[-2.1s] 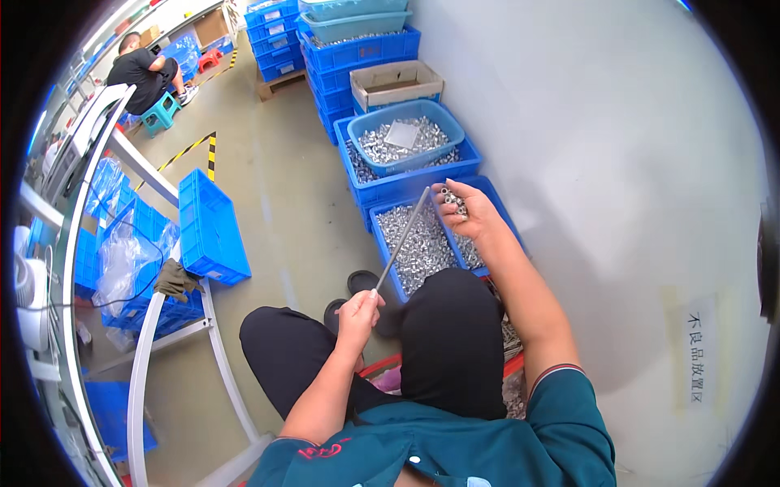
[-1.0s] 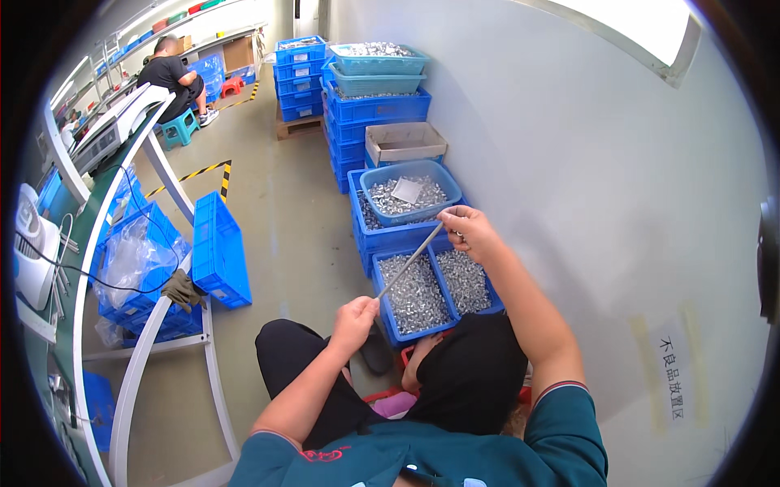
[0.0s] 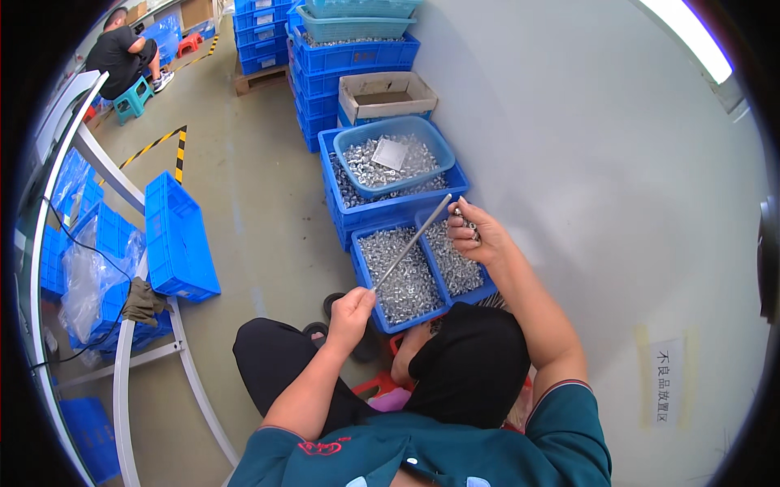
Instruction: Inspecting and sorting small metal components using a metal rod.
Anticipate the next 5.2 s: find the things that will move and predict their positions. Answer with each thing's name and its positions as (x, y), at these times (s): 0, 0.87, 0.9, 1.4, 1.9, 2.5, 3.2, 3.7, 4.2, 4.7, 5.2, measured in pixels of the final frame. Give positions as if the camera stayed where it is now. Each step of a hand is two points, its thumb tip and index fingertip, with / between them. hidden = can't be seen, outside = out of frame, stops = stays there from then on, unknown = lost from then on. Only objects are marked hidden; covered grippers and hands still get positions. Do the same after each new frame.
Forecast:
right hand: (462, 198)/(455, 209) (457, 202)/(453, 214) (457, 200)/(452, 213) (451, 202)/(439, 209) (451, 212)/(437, 223) (451, 204)/(444, 217) (453, 195)/(446, 207) (440, 208)/(430, 217) (454, 206)/(448, 208) (455, 204)/(447, 211) (452, 206)/(439, 210)

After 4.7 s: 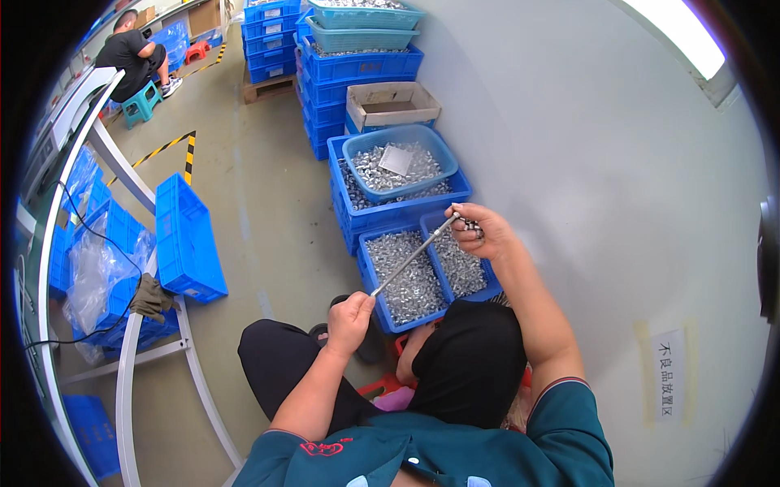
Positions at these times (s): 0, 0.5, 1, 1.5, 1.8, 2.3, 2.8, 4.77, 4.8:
long metal rod: (414, 254) (410, 246) (409, 251) (409, 254) (410, 253) (417, 250) (411, 236) (410, 254) (410, 253)
handful of small metal parts: (472, 228) (463, 225) (464, 226) (461, 229) (462, 227) (462, 225) (453, 232) (470, 229) (470, 229)
left hand: (372, 298)/(368, 307) (371, 295)/(369, 307) (369, 298)/(365, 308) (369, 298)/(367, 307) (372, 300)/(371, 311) (384, 297)/(385, 311) (379, 287)/(380, 304) (371, 301)/(370, 312) (371, 302)/(370, 312)
right hand: (459, 204)/(451, 212) (456, 206)/(444, 211) (457, 201)/(442, 210) (454, 198)/(436, 204) (454, 201)/(436, 202) (449, 198)/(437, 202) (449, 216)/(437, 224) (462, 204)/(452, 207) (461, 205)/(450, 207)

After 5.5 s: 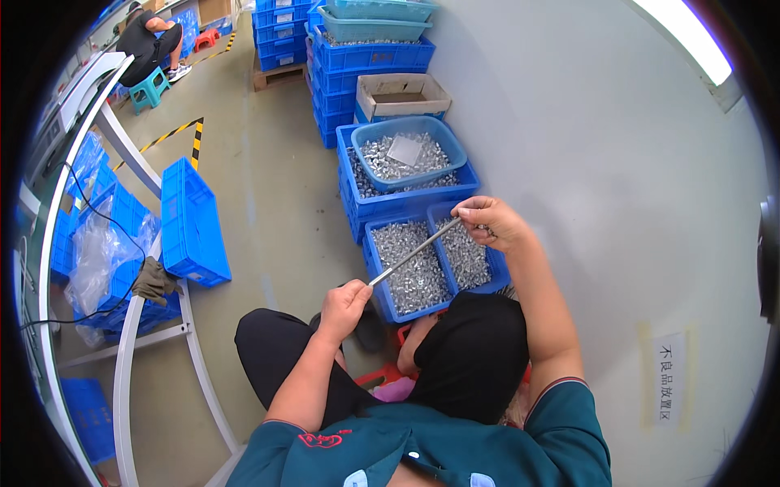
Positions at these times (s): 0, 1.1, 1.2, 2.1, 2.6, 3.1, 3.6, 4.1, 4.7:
long metal rod: (416, 251) (421, 229) (419, 228) (413, 245) (415, 247) (410, 238) (412, 249) (408, 235) (419, 245)
handful of small metal parts: (484, 228) (460, 245) (462, 233) (473, 220) (473, 221) (474, 224) (471, 227) (464, 225) (476, 218)
left hand: (369, 289)/(365, 295) (382, 279)/(381, 295) (381, 278)/(380, 294) (372, 289)/(369, 303) (371, 290)/(368, 302) (370, 286)/(369, 300) (371, 290)/(368, 300) (368, 285)/(367, 297) (376, 290)/(374, 303)
right hand: (461, 211)/(457, 214) (438, 227)/(431, 233) (449, 214)/(439, 224) (463, 199)/(451, 201) (461, 202)/(448, 205) (464, 193)/(456, 203) (449, 202)/(456, 206) (454, 213)/(441, 209) (464, 193)/(460, 184)

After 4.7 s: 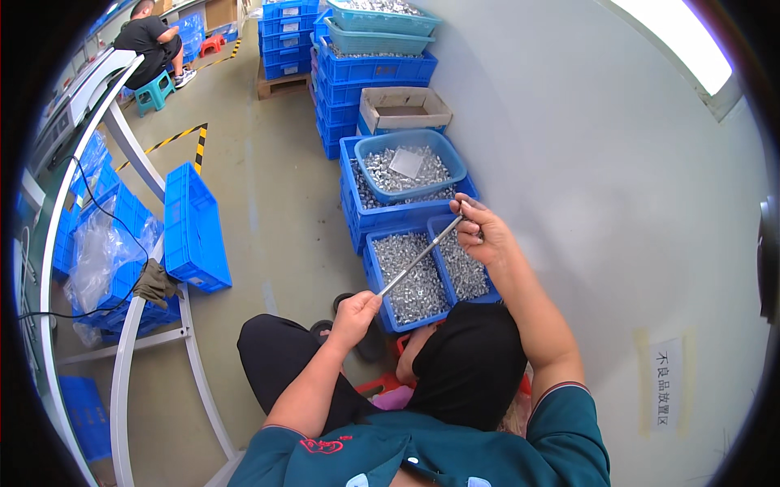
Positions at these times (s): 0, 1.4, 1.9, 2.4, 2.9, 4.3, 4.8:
long metal rod: (420, 256) (425, 255) (419, 236) (420, 252) (421, 255) (418, 258) (428, 257)
handful of small metal parts: (477, 229) (473, 235) (462, 241) (481, 230) (477, 234) (474, 233) (481, 230)
left hand: (378, 299)/(376, 311) (393, 298)/(393, 315) (386, 285)/(387, 301) (380, 298)/(378, 310) (379, 299)/(376, 309) (377, 298)/(373, 305) (387, 300)/(383, 318)
right hand: (466, 205)/(462, 196) (457, 205)/(450, 210) (452, 222)/(442, 231) (474, 204)/(464, 208) (467, 205)/(455, 208) (461, 211)/(461, 216) (471, 208)/(466, 212)

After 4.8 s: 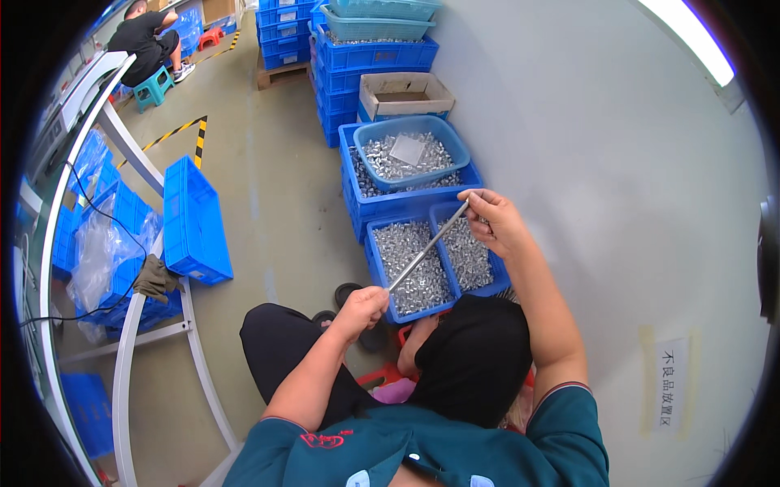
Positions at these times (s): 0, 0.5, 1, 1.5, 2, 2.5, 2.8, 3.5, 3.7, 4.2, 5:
long metal rod: (428, 247) (420, 234) (411, 232) (420, 246) (420, 246) (416, 234) (414, 233) (419, 246) stops
handful of small metal parts: (481, 219) (456, 252) (455, 230) (478, 220) (470, 217) (453, 230) (467, 230) (478, 222) (472, 234) (473, 225) (473, 219)
left hand: (385, 291)/(381, 310) (382, 284)/(380, 299) (377, 281)/(376, 298) (378, 291)/(376, 304) (377, 292)/(374, 303) stops
right hand: (471, 196)/(466, 200) (435, 234)/(433, 241) (449, 216)/(441, 222) (467, 198)/(460, 199) (466, 195)/(458, 201) (439, 213)/(429, 215) (453, 211)/(440, 208) (465, 200)/(461, 205) (449, 219)/(448, 221) (462, 206)/(456, 209) (468, 194)/(459, 193)

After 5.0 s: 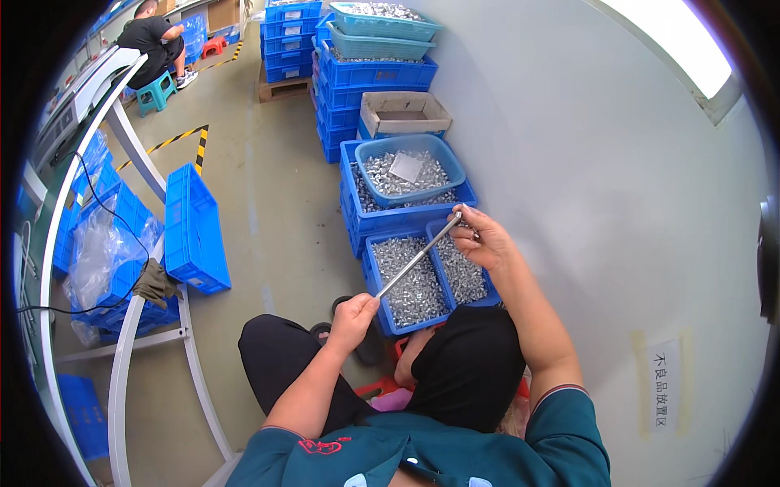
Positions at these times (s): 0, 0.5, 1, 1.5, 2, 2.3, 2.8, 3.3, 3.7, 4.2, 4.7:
long metal rod: (418, 256) (405, 247) (417, 257) (418, 261) (416, 260) (417, 262) (411, 253) (418, 258) (409, 249) (412, 252) (421, 260)
handful of small metal parts: (472, 233) (459, 246) (471, 230) (473, 235) (471, 235) (469, 236) (466, 238) (474, 235) (458, 253) (465, 235) (472, 227)
right hand: (466, 209)/(459, 209) (445, 225)/(434, 227) (468, 204)/(455, 213) (465, 209)/(452, 222) (463, 207)/(454, 218) (459, 213)/(449, 222) (458, 221)/(450, 226) (464, 215)/(456, 217) (443, 231)/(430, 240) (457, 219)/(452, 224) (471, 204)/(463, 213)

